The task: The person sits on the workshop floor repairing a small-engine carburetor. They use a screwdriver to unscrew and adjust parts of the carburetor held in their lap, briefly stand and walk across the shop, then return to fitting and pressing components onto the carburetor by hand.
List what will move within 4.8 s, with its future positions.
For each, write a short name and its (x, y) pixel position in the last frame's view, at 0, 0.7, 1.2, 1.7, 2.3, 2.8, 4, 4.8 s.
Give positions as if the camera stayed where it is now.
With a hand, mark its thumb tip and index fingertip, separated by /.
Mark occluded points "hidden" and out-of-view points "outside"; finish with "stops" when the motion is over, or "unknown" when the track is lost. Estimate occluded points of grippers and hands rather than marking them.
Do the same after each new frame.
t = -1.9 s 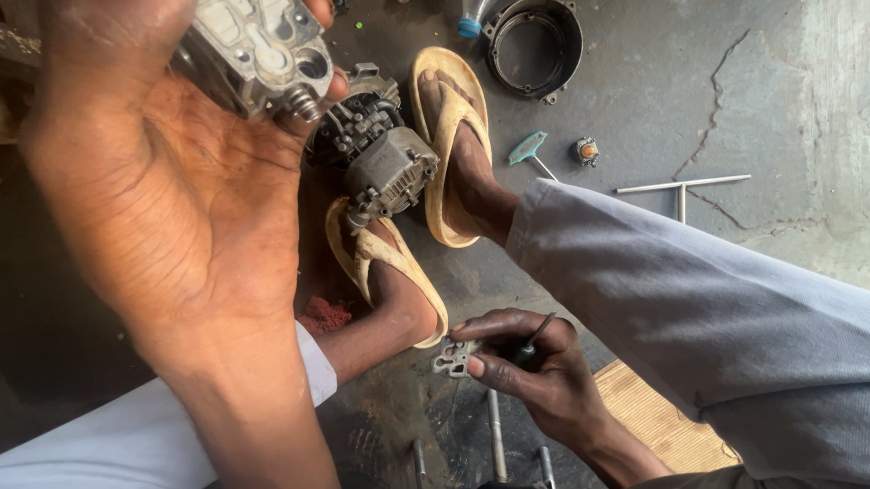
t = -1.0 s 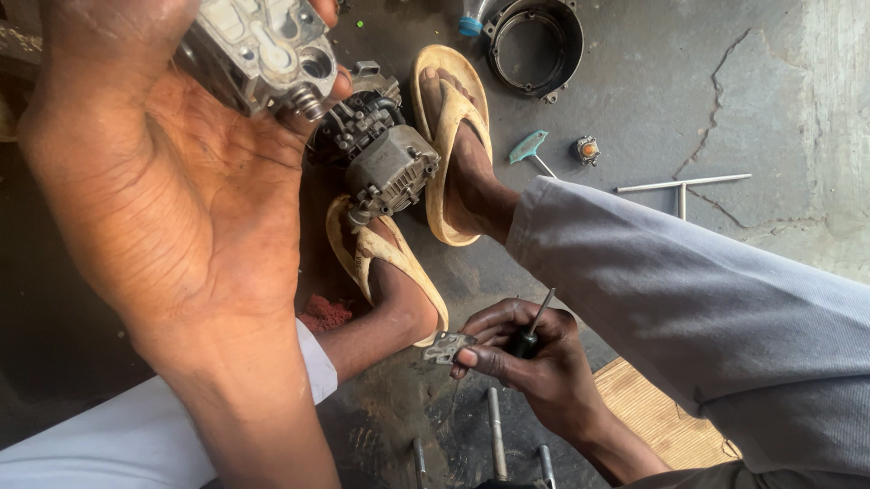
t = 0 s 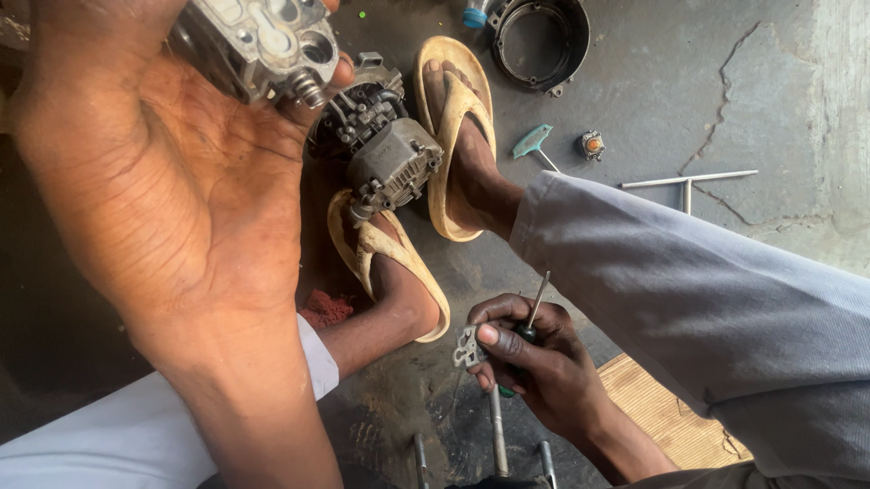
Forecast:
metal carburetor body: (256, 41) (252, 41) (233, 214) hidden hidden outside outside outside
thin grey carburetor gasket plate: (468, 348) (471, 355) (401, 180) (670, 477) (642, 376) (650, 358) (636, 400) (619, 372)
green-handled screwdriver: (525, 333) (526, 334) (628, 387) outside (831, 396) (810, 374) (845, 435) hidden
left hand: (153, 46)/(198, 13) (145, 44)/(197, 15) (22, 7)/(191, 55) unknown
right hand: (489, 332)/(474, 330) (487, 338)/(475, 336) (646, 365)/(649, 354) outside (728, 394)/(713, 377) (700, 370)/(703, 363) (696, 422)/(715, 409) (707, 397)/(688, 385)

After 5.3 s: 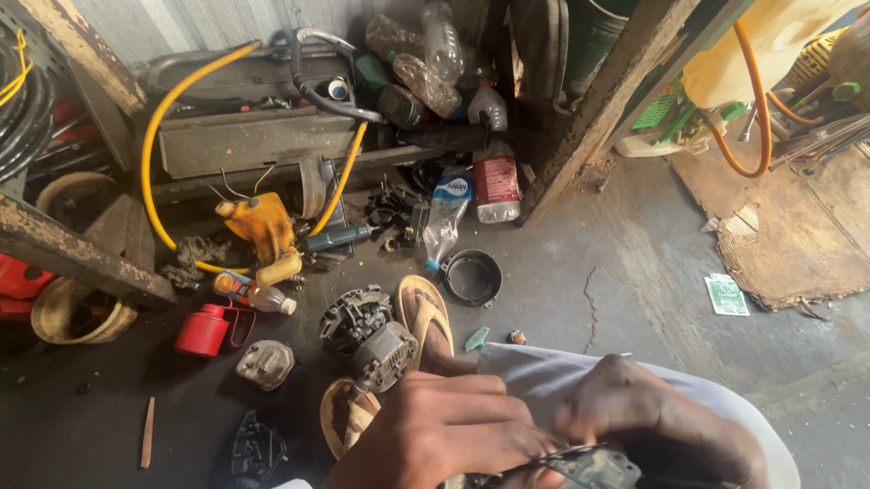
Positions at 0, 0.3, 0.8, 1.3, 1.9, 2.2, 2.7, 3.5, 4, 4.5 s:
metal carburetor body: (480, 435) (456, 414) (419, 379) (423, 389) (435, 397) (438, 397) (439, 400) (444, 409) (463, 405) (515, 422)
thin grey carburetor gasket plate: (587, 466) (640, 398) (597, 424) (562, 467) (543, 465) (535, 464) (526, 482) (513, 479) (548, 450) (554, 484)
left hand: (523, 479)/(522, 451) (469, 332)/(467, 383) (378, 283)/(394, 336) (372, 289)/(393, 344) (374, 293)/(397, 349) (376, 293)/(401, 351) (376, 295)/(400, 352) (385, 301)/(406, 357) (398, 304)/(425, 352) (463, 324)/(485, 360)
right hand: (600, 484)/(587, 443) (628, 412)/(625, 389) (613, 422)/(608, 415) (600, 474)/(585, 452) (584, 473)/(562, 453) (570, 462)/(558, 444) outside/(554, 461) (551, 479)/(548, 463) (576, 447)/(561, 443) (601, 468)/(606, 462)

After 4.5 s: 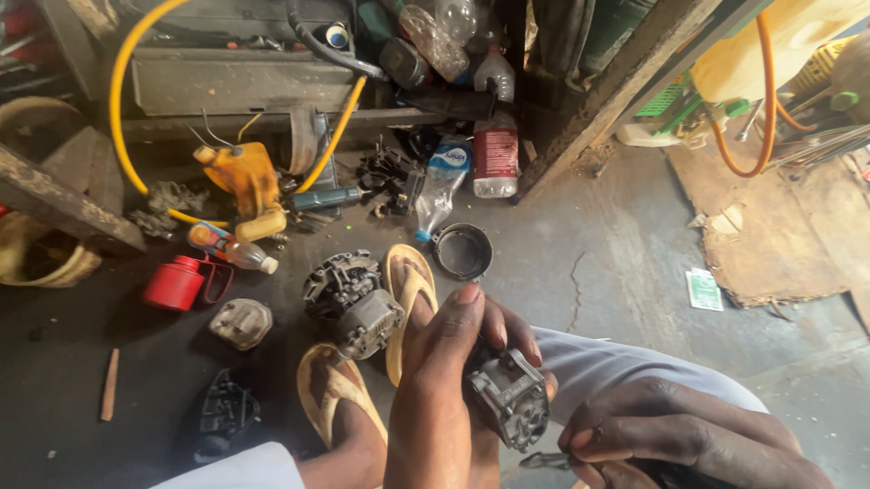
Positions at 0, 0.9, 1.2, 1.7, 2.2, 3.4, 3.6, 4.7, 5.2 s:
metal carburetor body: (510, 398) (551, 408) (548, 395) (531, 378) (531, 382) (537, 396) (552, 403) (567, 378) (558, 377)
thin grey carburetor gasket plate: (546, 462) (563, 436) (564, 415) (551, 397) (551, 399) hidden hidden hidden hidden
left hand: (463, 296)/(483, 334) (505, 308)/(533, 350) (495, 303)/(522, 338) (474, 293)/(504, 330) (473, 297)/(505, 340) (511, 301)/(529, 351) (531, 303)/(549, 357) (617, 359)/(593, 366) (406, 278)/(435, 307)
right hand: (594, 449)/(602, 443) (575, 420)/(576, 385) (593, 412)/(610, 368) (542, 436)/(570, 357) (552, 429)/(578, 368) (564, 429)/(567, 400) (581, 428)/(580, 401) (617, 434)/(617, 405) (516, 360)/(508, 366)

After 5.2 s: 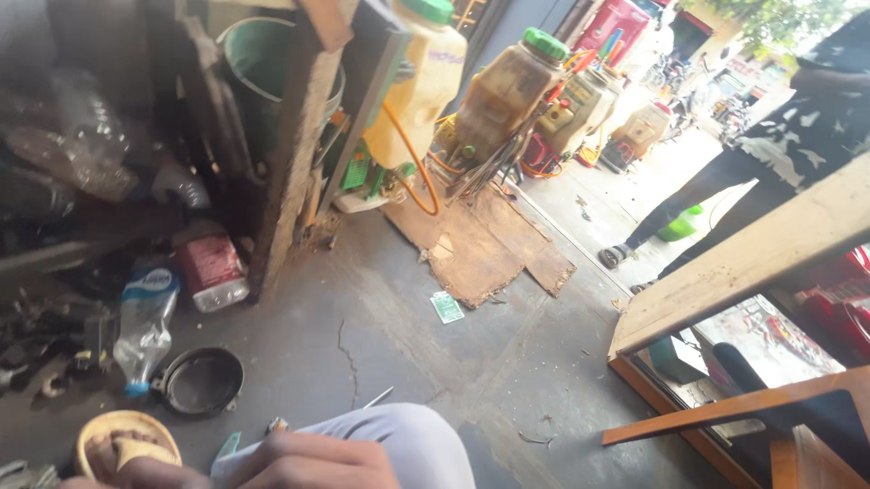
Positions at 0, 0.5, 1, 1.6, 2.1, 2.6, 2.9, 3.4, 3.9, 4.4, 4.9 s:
metal carburetor body: outside outside outside outside outside outside (101, 480) (154, 433) outside outside outside
thin grey carburetor gasket plate: hidden hidden outside outside outside outside (102, 477) (162, 422) outside outside outside
green-handled screwdriver: hidden hidden hidden outside outside (436, 406) (431, 395) (492, 339) (387, 456) outside outside
left hand: (109, 472)/(171, 482) outside (306, 487)/(242, 474) outside/(255, 473) outside/(249, 481) outside (43, 449)/(54, 440) (105, 437)/(100, 425) outside/(93, 451) outside outside
right hand: outside outside outside/(360, 445) (372, 487)/(365, 450) outside/(349, 458) (469, 370)/(469, 332) (455, 354)/(460, 318) (467, 347)/(478, 310) (315, 478)/(321, 436) (287, 453)/(299, 400) (259, 428)/(257, 393)

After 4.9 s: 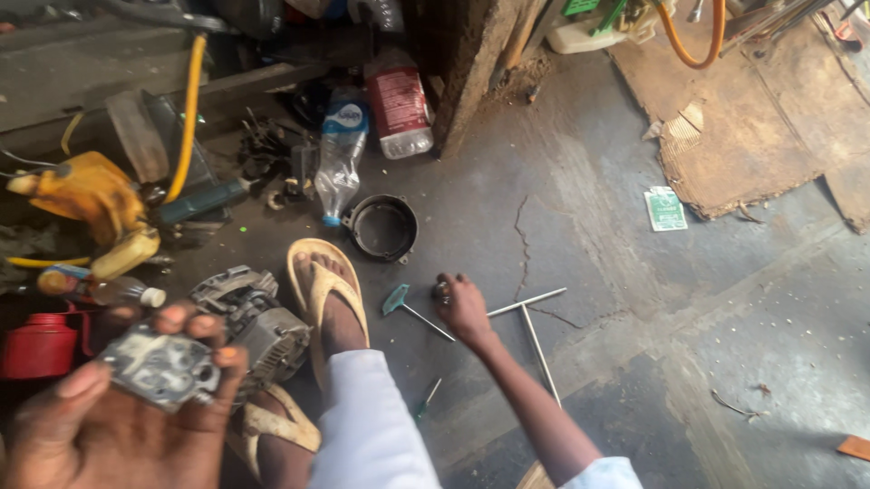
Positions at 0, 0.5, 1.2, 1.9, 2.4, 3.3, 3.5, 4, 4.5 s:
metal carburetor body: (160, 367) (299, 375) (300, 410) (273, 437) (259, 451) (229, 475) (213, 486) (225, 463) (253, 462)
thin grey carburetor gasket plate: (158, 367) (304, 371) hidden hidden hidden hidden hidden hidden hidden
carburetor cover with amber primer bulb: (442, 292) (427, 177) (274, 417) (333, 369) (325, 383) (291, 419) (289, 417) (249, 462) (264, 466)
left hand: (101, 367)/(131, 316) (232, 389)/(246, 319) (261, 445)/(232, 388) (255, 466)/(235, 406) (243, 476)/(232, 416) outside/(218, 424) outside/(204, 435) outside/(205, 414) outside/(236, 404)
right hand: (418, 286)/(421, 253) (423, 214)/(380, 179) (316, 447)/(249, 378) (384, 386)/(346, 348) (390, 394)/(331, 354) (371, 436)/(285, 399) (356, 434)/(277, 389) (334, 457)/(295, 392) (327, 458)/(302, 420)

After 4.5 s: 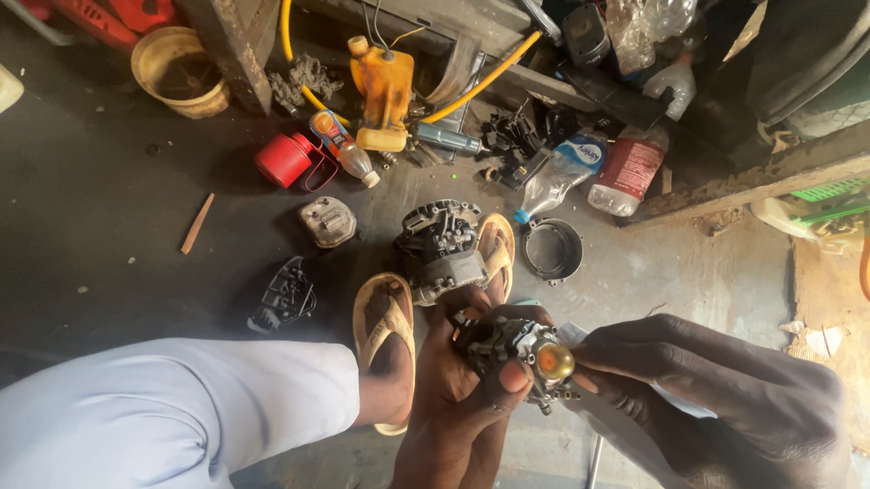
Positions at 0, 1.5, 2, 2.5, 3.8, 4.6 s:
metal carburetor body: (503, 353) (502, 344) (509, 345) (521, 350) (515, 352) (521, 357)
carburetor cover with amber primer bulb: (552, 363) (560, 341) (568, 350) (587, 358) (576, 360) (586, 368)
left hand: (526, 376)/(486, 305) (522, 344)/(493, 296) (535, 364)/(490, 297) (565, 382)/(503, 309) (558, 388)/(494, 316) (560, 391)/(500, 317)
right hand: (573, 389)/(583, 352) (583, 394)/(586, 350) (591, 380)/(604, 319) (587, 385)/(599, 331) (574, 390)/(580, 350) (601, 396)/(590, 345)

